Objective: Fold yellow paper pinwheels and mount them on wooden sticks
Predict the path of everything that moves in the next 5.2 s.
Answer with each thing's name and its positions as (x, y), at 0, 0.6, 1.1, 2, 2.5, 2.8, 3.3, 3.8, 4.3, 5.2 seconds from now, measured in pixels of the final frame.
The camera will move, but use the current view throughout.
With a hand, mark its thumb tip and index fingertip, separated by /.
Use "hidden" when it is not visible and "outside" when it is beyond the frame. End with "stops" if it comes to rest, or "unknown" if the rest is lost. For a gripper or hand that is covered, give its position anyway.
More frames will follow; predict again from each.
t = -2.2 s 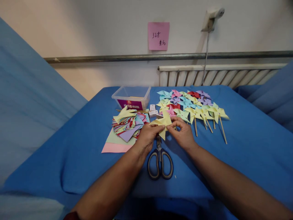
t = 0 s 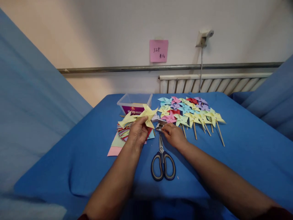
yellow paper pinwheel: (149, 115) (152, 117) (152, 117) (156, 118) stops
left hand: (149, 117)/(147, 114) (153, 119)/(151, 116) (154, 119)/(151, 115) (156, 120)/(154, 117) (157, 120)/(155, 118) (156, 120)/(155, 118) (157, 121)/(155, 118) stops
right hand: (163, 130)/(160, 131) (159, 129)/(156, 128) (158, 127)/(156, 125) (171, 136)/(167, 136) (169, 140)/(168, 142) (171, 138)/(169, 138) (168, 141)/(168, 144) (167, 141)/(168, 144) (169, 138)/(167, 138) (169, 141)/(167, 143)

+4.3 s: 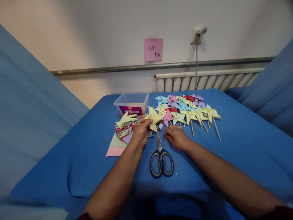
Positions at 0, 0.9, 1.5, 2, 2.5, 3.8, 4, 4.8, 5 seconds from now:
yellow paper pinwheel: (154, 117) (155, 118) (155, 119) (159, 120) stops
left hand: (155, 120)/(153, 117) (156, 121)/(154, 118) (156, 121)/(154, 119) (161, 124)/(159, 122) (163, 125)/(160, 122) (163, 124)/(161, 123) stops
right hand: (167, 137)/(164, 137) (167, 140)/(165, 142) (165, 134)/(165, 136) (162, 124)/(160, 125) (164, 124)/(163, 125) stops

